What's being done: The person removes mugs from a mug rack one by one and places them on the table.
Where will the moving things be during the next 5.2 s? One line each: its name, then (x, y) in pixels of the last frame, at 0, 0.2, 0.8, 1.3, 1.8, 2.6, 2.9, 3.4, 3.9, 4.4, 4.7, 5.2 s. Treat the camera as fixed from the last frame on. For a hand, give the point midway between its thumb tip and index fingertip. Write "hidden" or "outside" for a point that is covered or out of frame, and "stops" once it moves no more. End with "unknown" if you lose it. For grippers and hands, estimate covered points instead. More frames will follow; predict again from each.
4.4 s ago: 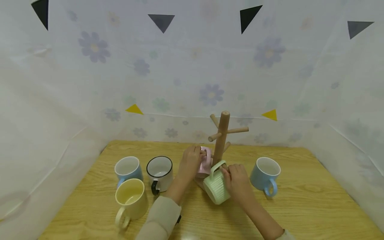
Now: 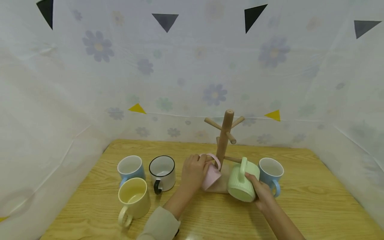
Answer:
pale green ribbed mug: (244, 181) (243, 185) (234, 195) (229, 204) (217, 211) (187, 201) (178, 200) (178, 198) (177, 199) stops
left hand: (210, 161) (209, 161) (226, 183) (230, 190) (222, 207) (190, 213) (181, 211) (180, 209) (181, 218) (180, 222) (175, 225) (179, 215)
right hand: (248, 176) (248, 181) (239, 189) (235, 197) (224, 203) (242, 164) (241, 159) (239, 162) stops

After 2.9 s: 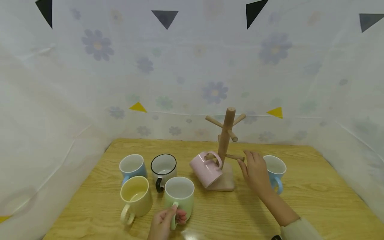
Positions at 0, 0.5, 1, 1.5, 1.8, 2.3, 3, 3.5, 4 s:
left hand: (183, 210) (182, 208) (183, 216) (182, 221) (177, 223) (180, 213) (215, 186) (210, 171) (205, 166)

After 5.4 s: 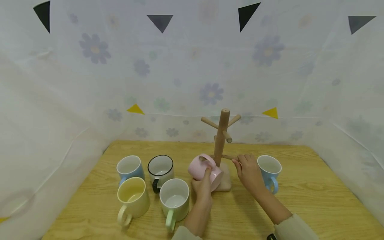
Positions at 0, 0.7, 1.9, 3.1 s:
pink mug: (206, 172) (207, 179) (227, 186) (256, 192)
left hand: (206, 170) (208, 176) (226, 185) (214, 152)
right hand: (237, 162) (236, 161) (239, 189) (272, 203)

